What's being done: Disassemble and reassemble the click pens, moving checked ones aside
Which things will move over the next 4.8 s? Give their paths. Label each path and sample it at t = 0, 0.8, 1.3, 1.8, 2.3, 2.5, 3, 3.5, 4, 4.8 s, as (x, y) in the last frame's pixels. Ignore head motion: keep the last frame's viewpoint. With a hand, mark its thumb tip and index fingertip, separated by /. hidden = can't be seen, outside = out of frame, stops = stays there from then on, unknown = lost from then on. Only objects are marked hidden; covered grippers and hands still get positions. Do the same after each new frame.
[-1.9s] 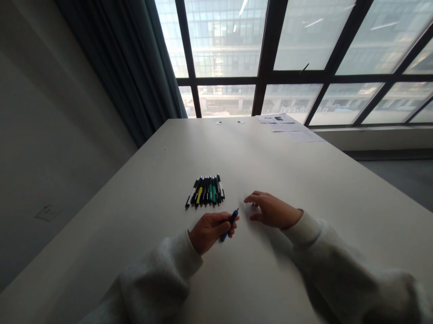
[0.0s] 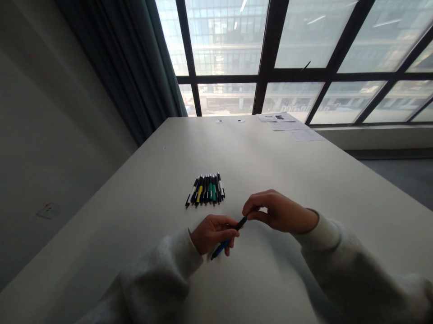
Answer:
blue click pen: (229, 238) (230, 238) (229, 238) (227, 235) (231, 225) (236, 204) (241, 205) (237, 208) (228, 214) (288, 170)
left hand: (238, 233)/(242, 230) (238, 233)/(244, 232) (237, 231)/(243, 230) (239, 229)/(240, 230) (238, 226)/(237, 224) (228, 213)/(231, 212) (230, 218)/(239, 215) (226, 213)/(236, 221) (214, 196)/(220, 218) (216, 191)/(223, 211)
right hand: (247, 217)/(245, 218) (245, 218)/(242, 218) (243, 217)/(253, 225) (240, 217)/(251, 222) (239, 210)/(257, 220) (251, 194)/(261, 206) (256, 190)/(256, 190) (251, 202)/(245, 201) (237, 231)/(242, 225) (287, 176)/(292, 180)

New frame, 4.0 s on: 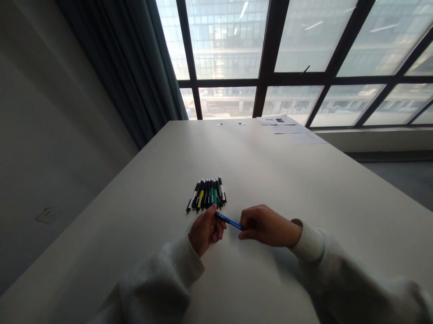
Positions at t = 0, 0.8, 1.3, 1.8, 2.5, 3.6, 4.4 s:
blue click pen: (232, 223) (291, 175) (294, 176) (294, 177) (293, 176) (287, 179) (287, 179)
left hand: (217, 202)/(223, 226) (219, 197)/(226, 217) (224, 199)/(226, 216) (224, 198)/(227, 217) (227, 203)/(226, 221) (232, 225)/(218, 239) (232, 222)/(219, 240)
right hand: (241, 240)/(246, 233) (290, 180)/(296, 184) (293, 181)/(297, 186) (292, 182)/(297, 184) (291, 179)/(298, 181) (224, 203)/(219, 199) (231, 196)/(232, 195)

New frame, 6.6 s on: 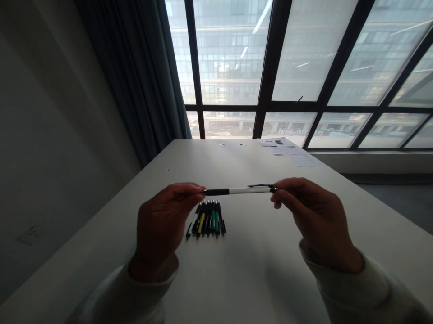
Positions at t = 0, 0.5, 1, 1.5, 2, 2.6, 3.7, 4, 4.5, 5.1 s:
white click pen with black grip: (239, 191) (239, 193) (240, 194) (241, 196) (242, 199) (243, 202) (246, 195) (245, 195) (232, 195) (222, 212)
left hand: (203, 195)/(200, 192) (202, 195)/(203, 195) (203, 194)/(205, 200) (202, 194)/(207, 204) (204, 194)/(207, 213) (204, 197)/(199, 226) (210, 198)/(214, 194) (211, 198)/(214, 193) (204, 191)/(209, 188) (224, 199)/(231, 202)
right hand: (277, 194)/(276, 187) (276, 192)/(274, 193) (277, 191)/(275, 202) (277, 190)/(279, 210) (278, 189)/(284, 216) (279, 188)/(286, 219) (282, 187)/(287, 210) (281, 186)/(286, 209) (265, 196)/(268, 218) (229, 233)/(225, 251)

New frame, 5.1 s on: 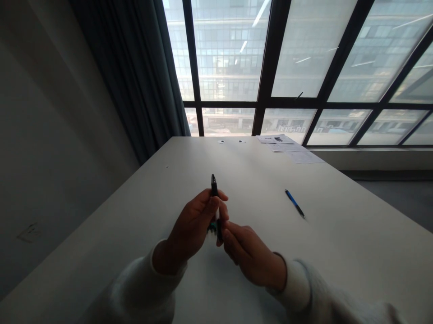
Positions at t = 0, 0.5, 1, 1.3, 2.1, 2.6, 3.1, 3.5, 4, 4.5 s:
white click pen with black grip: (216, 209) (219, 211) (221, 212) (224, 216) (226, 221) (226, 219) (225, 219) (225, 220) stops
left hand: (218, 197)/(225, 200) (229, 209)/(233, 210) (228, 216)/(232, 207) (227, 219)/(227, 216) (228, 223)/(224, 225) (226, 221)/(223, 223) (226, 221)/(222, 224) (226, 222)/(222, 223) (228, 224)/(221, 224) (228, 222)/(219, 226)
right hand: (223, 230)/(220, 247) (228, 225)/(234, 238) (242, 203)/(242, 218) (236, 206)/(238, 222) (234, 215)/(236, 226) (233, 217)/(232, 216) (234, 218)/(233, 217) (233, 217)/(233, 216) (232, 220)/(232, 218) (232, 218)/(232, 222)

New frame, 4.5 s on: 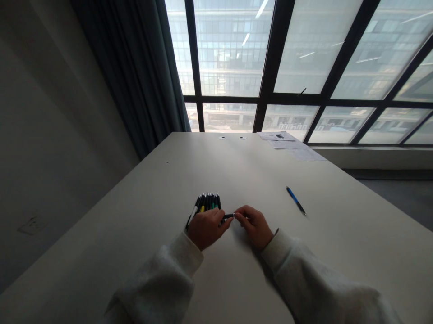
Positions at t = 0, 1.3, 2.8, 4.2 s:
right hand: (235, 214)/(235, 218) (234, 215)/(233, 220) (236, 216)/(234, 214) (239, 225)/(236, 224)

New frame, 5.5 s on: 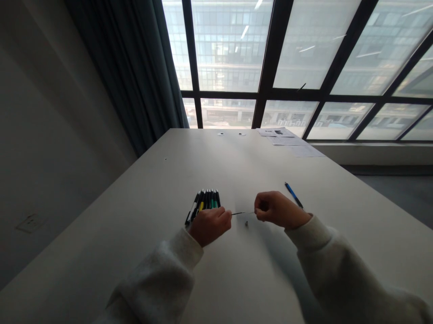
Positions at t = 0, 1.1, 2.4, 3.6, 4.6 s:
small pen spring: (250, 212) (252, 221) (250, 226) hidden hidden
thin ink refill: (237, 213) (237, 214) (240, 216) (245, 230) (248, 243)
left hand: (229, 215)/(227, 220) (230, 216)/(225, 222) (235, 219)/(227, 222) (229, 213)/(234, 210) (241, 260)/(248, 259)
right hand: (259, 212)/(258, 214) (256, 221)/(257, 224) (253, 218)/(251, 220) (250, 238)/(251, 239) (253, 226)/(259, 237)

